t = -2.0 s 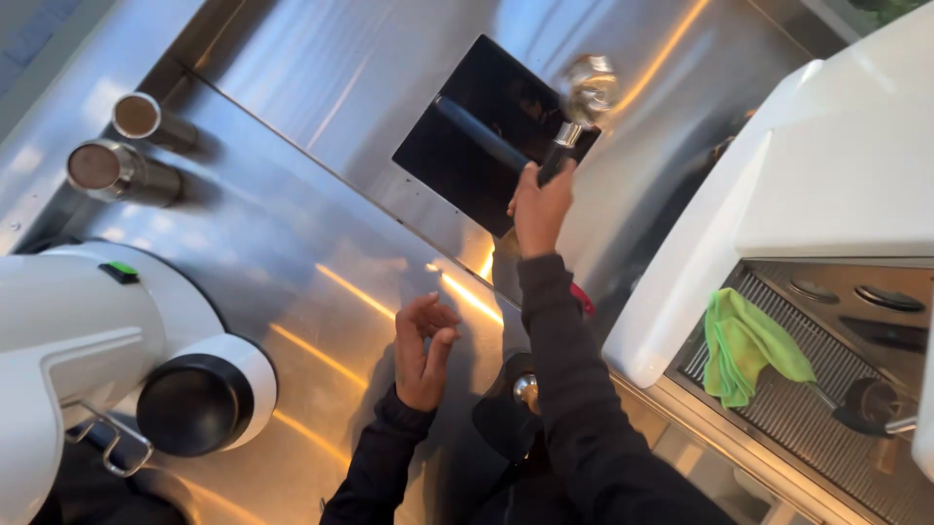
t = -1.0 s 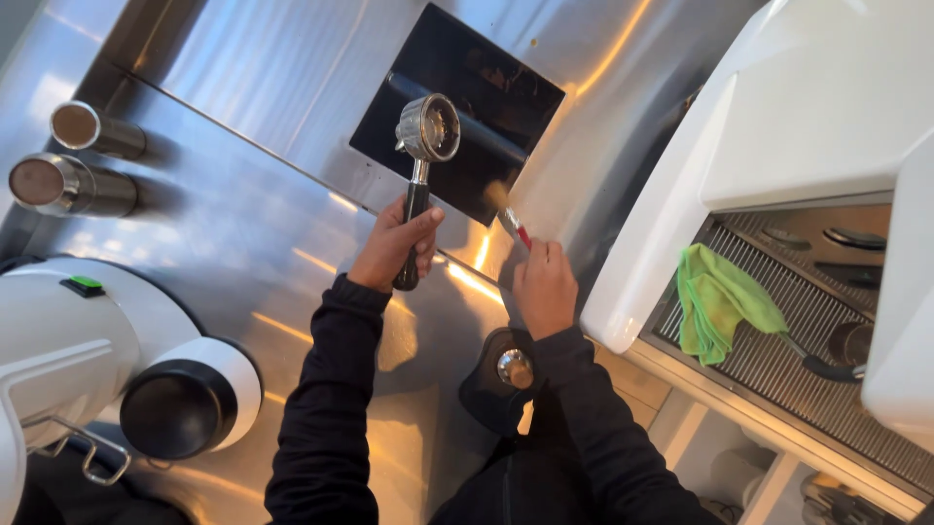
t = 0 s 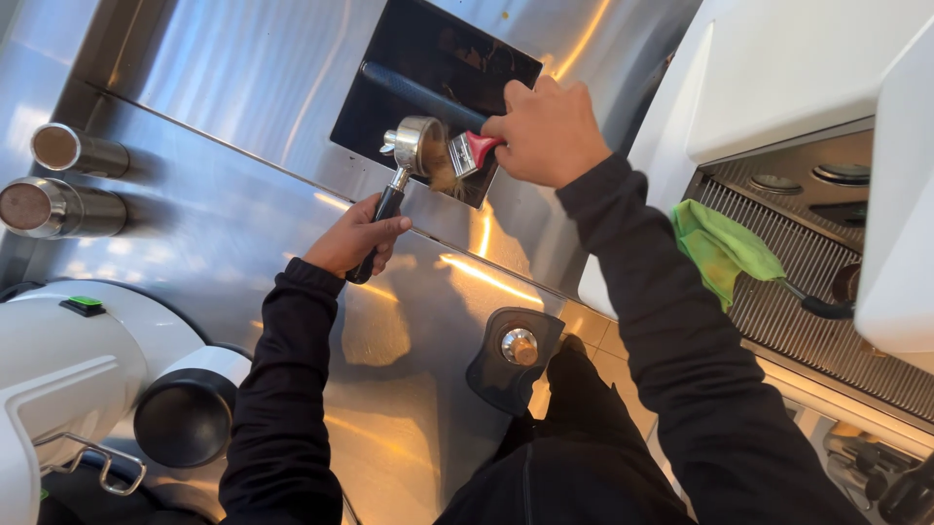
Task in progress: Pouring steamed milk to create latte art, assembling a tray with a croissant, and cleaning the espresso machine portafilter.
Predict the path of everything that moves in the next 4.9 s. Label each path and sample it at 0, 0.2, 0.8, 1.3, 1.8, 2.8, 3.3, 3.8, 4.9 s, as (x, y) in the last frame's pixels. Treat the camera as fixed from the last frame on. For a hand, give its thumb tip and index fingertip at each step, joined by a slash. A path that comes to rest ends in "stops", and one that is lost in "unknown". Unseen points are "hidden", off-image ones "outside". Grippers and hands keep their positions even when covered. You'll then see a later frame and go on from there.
steel portafilter with black handle: (403, 175) (402, 175) (412, 166) (395, 151) (375, 171) (389, 149) (392, 156) (360, 146) (383, 185)
red-handled brush: (466, 153) (458, 165) (462, 130) (489, 148) (420, 112) (461, 130) (438, 125) (448, 106) hidden
left hand: (407, 220)/(388, 223) (407, 224)/(388, 228) (431, 204)/(406, 209) (417, 187)/(402, 194) (386, 208)/(366, 214) (409, 185)/(394, 189) (400, 196)/(386, 197) (382, 186)/(367, 185) (398, 207)/(395, 210)
right hand: (506, 139)/(489, 131) (499, 162)/(487, 151) (472, 155)/(475, 153) (510, 182)/(501, 161) (443, 108)/(438, 113) (475, 128)/(477, 125) (457, 113)/(457, 120) (459, 120)/(465, 112) (318, 115)/(330, 92)

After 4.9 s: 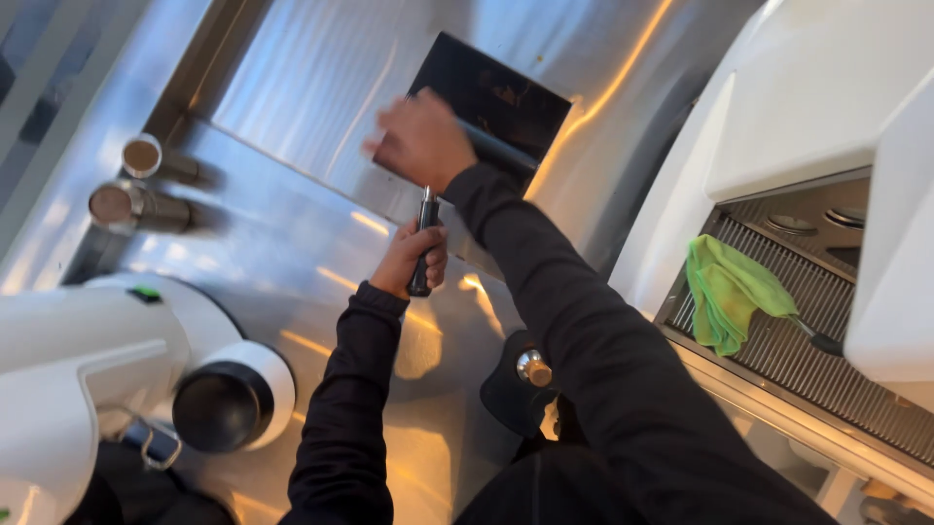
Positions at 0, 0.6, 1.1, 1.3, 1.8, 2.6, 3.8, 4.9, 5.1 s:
steel portafilter with black handle: (428, 207) (418, 217) (698, 475) outside outside outside outside outside outside
left hand: (440, 227)/(437, 231) (429, 269)/(431, 289) outside outside outside outside outside outside/(725, 512) outside/(732, 518)
right hand: (374, 144)/(386, 124) (479, 320)/(485, 275) outside outside outside outside outside outside outside

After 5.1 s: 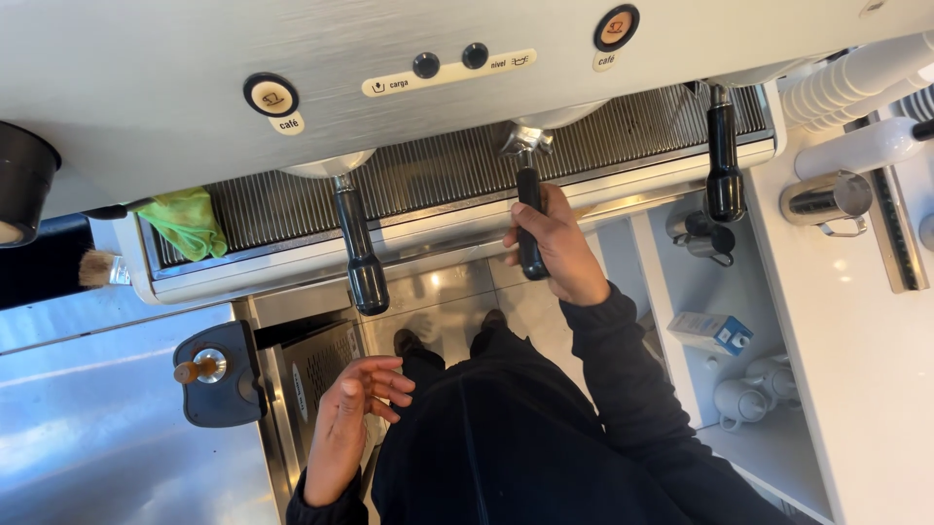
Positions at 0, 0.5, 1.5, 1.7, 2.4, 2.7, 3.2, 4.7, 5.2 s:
steel portafilter with black handle: (527, 175) (527, 174) (534, 189) (523, 175) (518, 159) (502, 163) (481, 184) (518, 203) (508, 200)
brown cloth: (566, 222) (566, 222) (566, 222) (566, 222) (566, 222) (566, 222) (546, 219) (514, 156) (535, 149)
left hand: (347, 374)/(397, 361) (391, 399)/(413, 364) (516, 126)/(568, 71) (522, 78)/(584, 24) (577, 226)/(588, 188) (510, 201)/(507, 209) (488, 220)/(503, 220) (509, 253)/(494, 257) (503, 247)/(502, 248)
right hand: (516, 208)/(519, 196) (540, 221)/(554, 192) (532, 223)/(540, 202) (527, 228)/(535, 205) (523, 220)/(529, 186) (550, 240)/(539, 226) (528, 221)/(537, 201) (550, 136)/(536, 140) (567, 181)/(546, 165)

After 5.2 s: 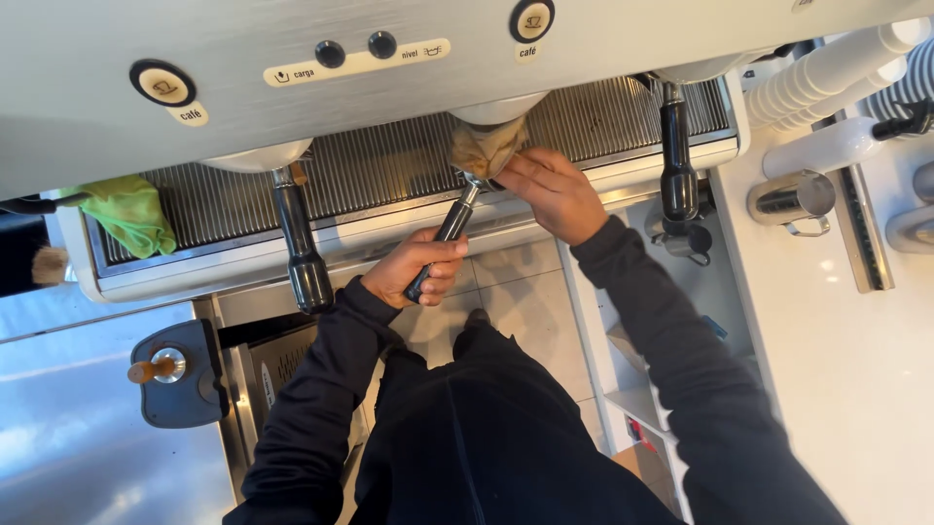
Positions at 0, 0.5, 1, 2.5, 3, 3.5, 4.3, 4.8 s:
steel portafilter with black handle: (467, 198) (452, 173) (417, 188) (480, 217) (479, 216) (420, 214) (429, 193) (452, 189)
brown cloth: (486, 146) (507, 155) (504, 167) (470, 159) (509, 216) (623, 236) (442, 195) (479, 164)
left hand: (461, 247)/(461, 248) (457, 225)/(443, 221) (434, 238)/(427, 247) (465, 264)/(447, 252) (463, 267)/(444, 256) (438, 269)/(432, 274) (431, 238)/(428, 247) (459, 238)/(455, 240)
right hand: (530, 180)/(506, 163) (521, 150)/(513, 133) (476, 216)/(491, 175) (474, 151)/(481, 170) (607, 214)/(550, 234) (632, 236)/(643, 212) (455, 218)/(450, 197) (508, 155)/(511, 136)

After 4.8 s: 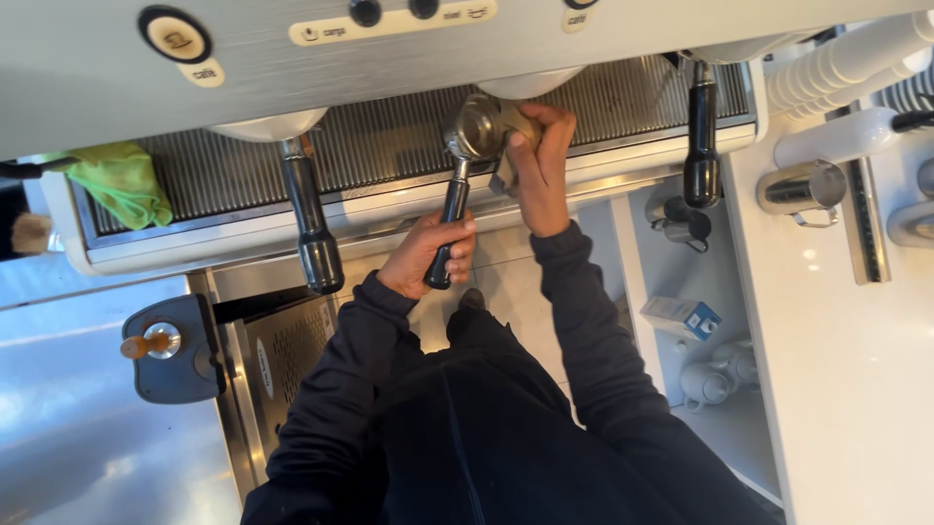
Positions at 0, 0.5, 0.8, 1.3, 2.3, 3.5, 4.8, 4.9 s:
steel portafilter with black handle: (461, 172) (464, 172) (467, 177) (474, 178) (417, 166) (424, 171) (455, 103) (459, 103)
brown cloth: (515, 143) (499, 171) (526, 171) (531, 117) (546, 204) (633, 197) (654, 193) (654, 193)
left hand: (468, 223)/(464, 225) (469, 229)/(458, 232) (457, 219)/(439, 212) (467, 234)/(458, 233) (423, 223)/(418, 233) (416, 214)/(433, 242) (353, 321)/(393, 322) (358, 319)/(398, 321)
right hand: (521, 137)/(524, 117) (500, 151)/(496, 132) (525, 146)/(510, 139) (512, 150)/(503, 142) (559, 192)/(564, 183) (616, 208)/(642, 168) (429, 119)/(439, 119) (435, 119)/(445, 121)

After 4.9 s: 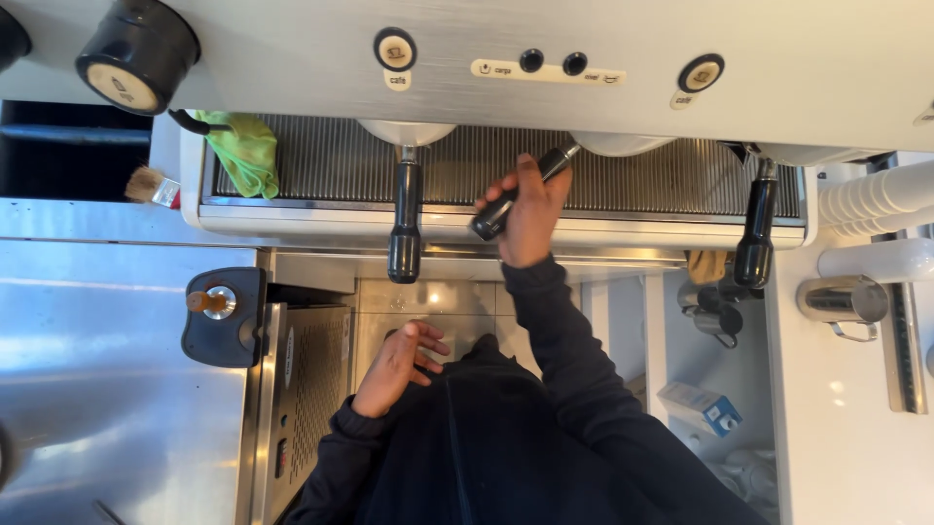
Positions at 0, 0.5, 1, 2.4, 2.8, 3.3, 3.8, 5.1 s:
steel portafilter with black handle: (565, 153) (611, 174) (589, 168) (560, 192) (560, 192) (560, 192) (560, 192) hidden
steel portafilter with black handle: (409, 157) (409, 157) (409, 157) (409, 157) (404, 189) (377, 208) (329, 251) (84, 195)
small glass cup with wooden handle: hidden hidden hidden (310, 153) (346, 175) stops
left hand: (409, 323)/(439, 334) (591, 333)/(572, 254) (565, 314)/(572, 268) (317, 181)/(281, 141) (297, 319)/(281, 274) (268, 337)/(255, 302) (280, 342)/(272, 312) (188, 440)/(182, 402)
right hand: (526, 161)/(534, 165) (569, 210)/(580, 209) (567, 207)/(573, 208) (543, 326)/(526, 335) (407, 193)/(395, 209) (357, 221)/(365, 238) (325, 286)/(337, 294) (132, 231)/(127, 196)

